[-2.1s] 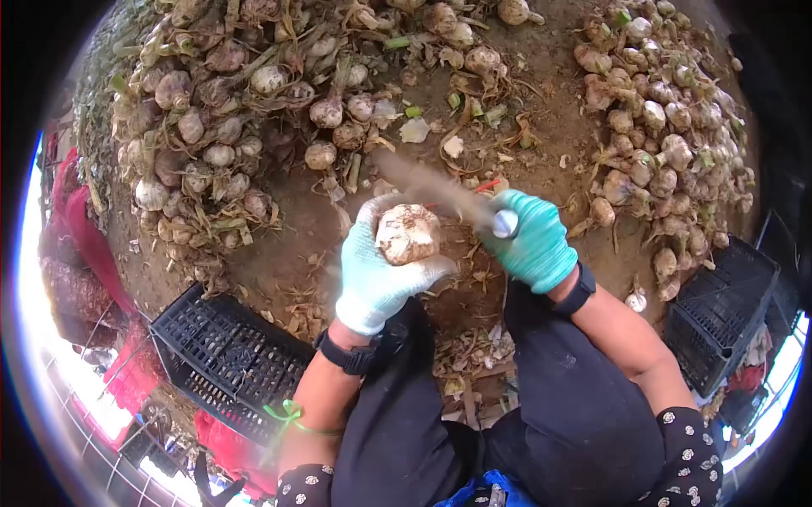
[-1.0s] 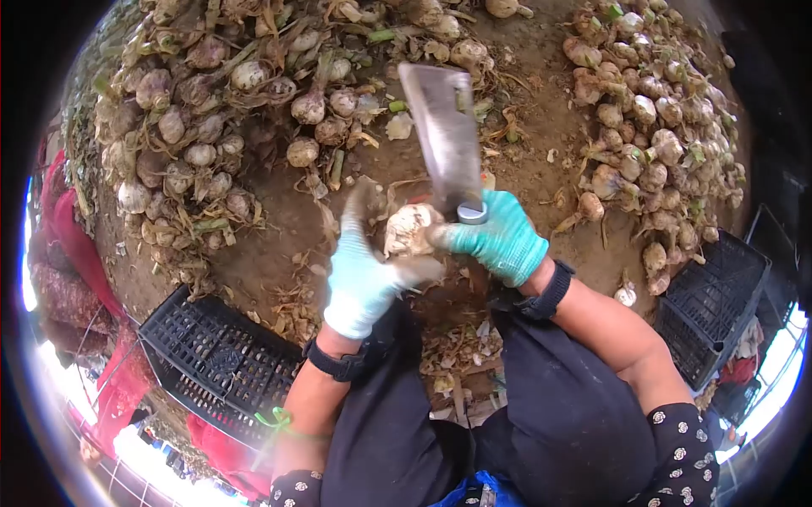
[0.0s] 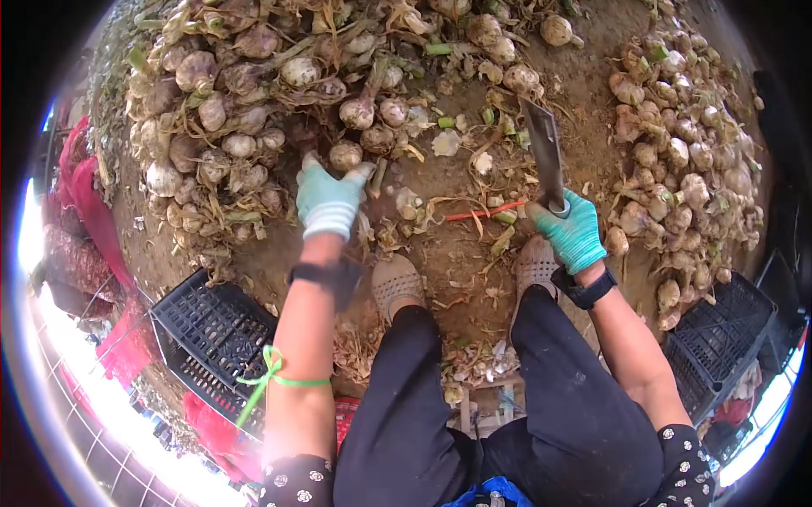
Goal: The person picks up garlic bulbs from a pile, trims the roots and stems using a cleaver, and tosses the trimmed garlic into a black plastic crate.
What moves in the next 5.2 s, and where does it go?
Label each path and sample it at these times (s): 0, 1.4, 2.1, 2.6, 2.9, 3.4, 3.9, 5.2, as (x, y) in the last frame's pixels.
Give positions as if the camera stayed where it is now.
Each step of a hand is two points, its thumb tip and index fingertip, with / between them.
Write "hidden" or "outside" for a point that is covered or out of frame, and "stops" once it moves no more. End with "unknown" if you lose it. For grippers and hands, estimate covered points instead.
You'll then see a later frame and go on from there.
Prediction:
steel cleaver: (544, 155) (496, 168) (552, 158) (540, 142) (535, 154) (433, 264) (435, 289) (526, 159)
garlic bulb: (345, 156) (459, 248) (527, 215) hidden hidden hidden hidden hidden
garlic bulb: (377, 139) (377, 139) (377, 139) (424, 172) (438, 205) (454, 229) (451, 248) (644, 236)
garlic bulb: (357, 113) (357, 113) (357, 113) (388, 129) (368, 159) stops
left hand: (351, 166)/(305, 156) (430, 238)/(437, 219) (482, 222)/(476, 177) (447, 179)/(402, 180) (430, 230)/(422, 185) (449, 238)/(445, 204) (473, 265)/(463, 236) (480, 210)/(465, 161)
right hand: (530, 209)/(540, 207) (471, 256)/(475, 225) (534, 217)/(544, 206) (528, 201)/(541, 199) (524, 217)/(534, 216) (503, 273)/(505, 260) (501, 273)/(496, 261) (516, 217)/(525, 209)

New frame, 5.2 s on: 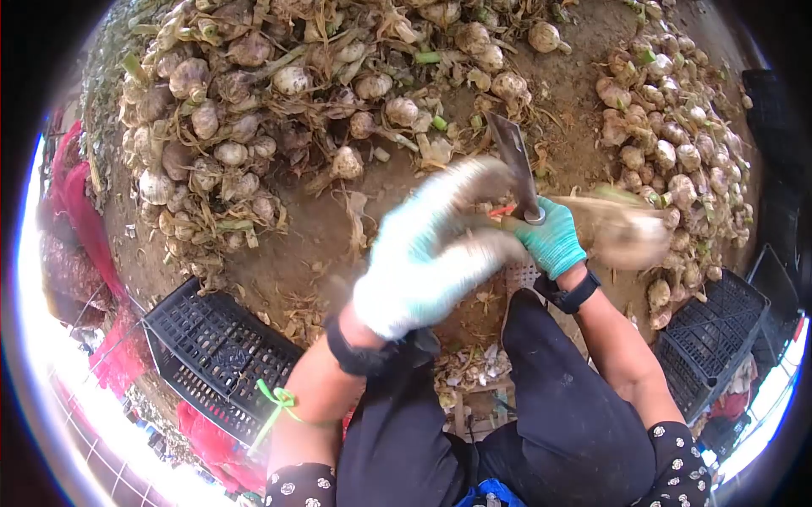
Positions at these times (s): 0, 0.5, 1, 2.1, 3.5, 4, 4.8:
steel cleaver: (514, 165) (438, 207) (422, 289) (482, 200) (536, 145) (542, 147) (552, 162)
garlic bulb: (346, 162) (380, 180) (430, 245) (439, 266) hidden hidden hidden
small garlic bulb: (362, 124) (362, 124) (362, 124) (362, 124) (364, 120) (380, 152) hidden
left hand: (470, 216)/(454, 168) (419, 209)/(395, 166) (452, 273)/(458, 243) (485, 284)/(435, 229) (391, 119)/(348, 125) (385, 129)/(388, 123) (184, 356)/(166, 345)
right hand: (505, 222)/(514, 214) (492, 230)/(496, 216) (484, 274)/(479, 256) (521, 240)/(524, 234) (525, 201)/(536, 200) (526, 201)/(535, 200) (527, 225)/(535, 223)

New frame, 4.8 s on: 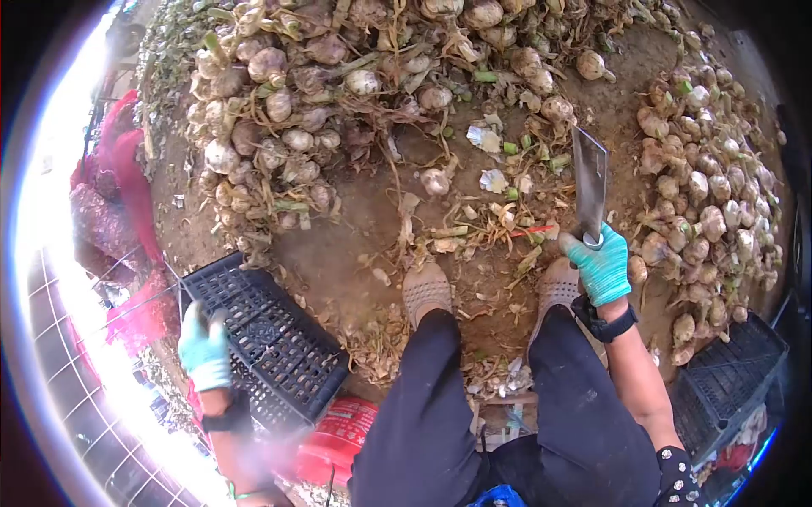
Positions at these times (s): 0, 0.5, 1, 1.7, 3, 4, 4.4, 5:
steel cleaver: (590, 181) (582, 183) (500, 222) (484, 267) (567, 189) (637, 178) (611, 179) (484, 262)
garlic bulb: (435, 181) (435, 181) (488, 197) (512, 234) (528, 255) hidden hidden hidden
garlic bulb: (557, 110) (557, 110) (557, 110) (557, 110) (557, 110) (573, 110) (508, 159) (503, 222)
garlic bulb: (540, 81) (540, 81) (540, 81) (540, 81) (540, 81) (540, 81) (540, 81) (537, 181)
left hand: (220, 314)/(203, 302) (414, 200)/(434, 180) (496, 230)/(489, 190) (532, 277)/(520, 233) (520, 265)/(517, 221) (586, 129)/(550, 93) (515, 179)/(505, 139) (503, 233)/(508, 203)
right hand: (563, 237)/(570, 237) (563, 237)/(571, 238) (538, 250)/(546, 232) (546, 261)/(549, 247) (544, 275)/(542, 251) (613, 218)/(619, 222) (593, 228)/(602, 231) (558, 275)/(556, 254)

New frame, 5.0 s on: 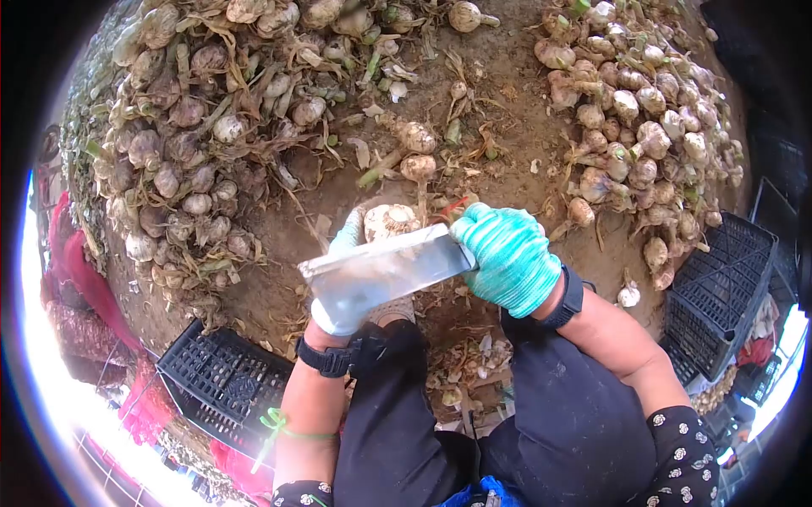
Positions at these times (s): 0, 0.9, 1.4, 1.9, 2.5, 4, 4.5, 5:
steel cleaver: (386, 271) (499, 131) (449, 230) (519, 144) (425, 237) (516, 142) (464, 184) (400, 293)
garlic bulb: (391, 224) (460, 237) (430, 250) (699, 173) hidden hidden hidden hidden
garlic bulb: (416, 137) (416, 137) (416, 137) (425, 157) (440, 191) (466, 187) hidden hidden
garlic bulb: (417, 166) hidden hidden (471, 248) hidden hidden (413, 251) (432, 234)
left hand: (387, 239)/(389, 203) (479, 269)/(454, 189) (448, 251)/(445, 237) (502, 163)/(474, 105) (455, 193)/(441, 161) (462, 206)/(442, 157) (415, 281)/(409, 256) (414, 229)/(426, 206)
right hand: (473, 258)/(463, 238) (480, 227)/(477, 220) (499, 257)/(502, 228) (527, 209)/(539, 209) (505, 244)/(504, 220) (515, 202)/(530, 196) (495, 233)/(507, 225) (489, 267)/(483, 255)

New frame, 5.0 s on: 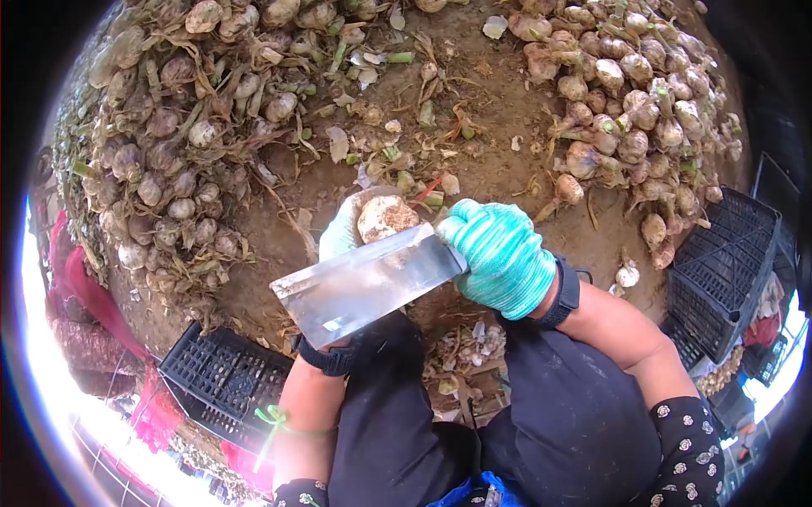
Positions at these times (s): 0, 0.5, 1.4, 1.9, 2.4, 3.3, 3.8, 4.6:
steel cleaver: (368, 283) (441, 155) (443, 176) (447, 177) (504, 119) (530, 105) (531, 102) (667, 176)
garlic bulb: (387, 219) (414, 240) (348, 222) (358, 194) hidden hidden hidden hidden
small garlic bulb: (429, 71) (429, 71) (429, 71) (429, 71) (429, 71) (429, 71) (427, 38) (181, 384)
left hand: (370, 216)/(385, 191) (462, 279)/(420, 207) (362, 214)/(362, 196) (364, 185)/(366, 169) (441, 128)/(430, 84) (380, 140)/(403, 97) (425, 68)/(427, 57) (203, 403)/(192, 396)
right hand: (461, 251)/(452, 238) (481, 186)/(492, 180) (492, 205)/(495, 197) (490, 206)/(499, 198) (497, 182)/(508, 175) (511, 158)/(523, 159) (505, 162)/(517, 163) (608, 237)/(616, 237)

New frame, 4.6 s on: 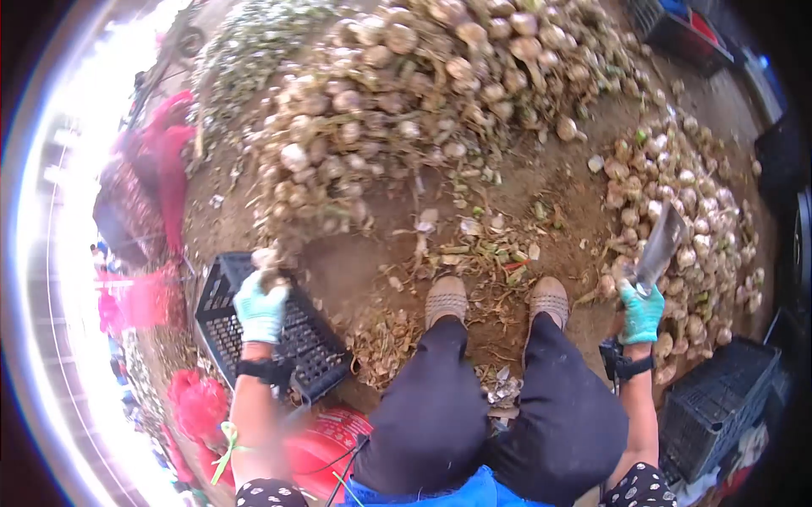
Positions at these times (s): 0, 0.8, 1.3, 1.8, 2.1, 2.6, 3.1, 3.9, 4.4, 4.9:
steel cleaver: (658, 246) (742, 450) (701, 484) (744, 407) (718, 154) (625, 51) (599, 54) (637, 63) (567, 117) (491, 209)
large garlic bulb: hidden hidden hidden hidden hidden hidden (541, 17) (575, 68) (517, 108) (508, 190)
black plastic crate: (273, 332) (258, 351) (260, 348) (243, 330) (236, 317) (260, 300) stops
left hand: (277, 283)/(272, 272) (313, 393)/(298, 389) (309, 390)/(296, 389) (283, 377)/(271, 368) (281, 350)/(260, 337) (536, 46)/(556, 14) (548, 48)/(547, 39) (580, 88)/(571, 53) (522, 114)/(520, 108) (504, 195)/(508, 177)
right hand: (622, 277)/(627, 280) (686, 454)/(680, 461) (640, 485)/(649, 487) (676, 440)/(681, 438) (695, 209)/(703, 209) (613, 80)/(620, 82) (582, 76)/(587, 72) (610, 72)/(613, 76) (551, 138)/(558, 136) (536, 226)/(539, 213)

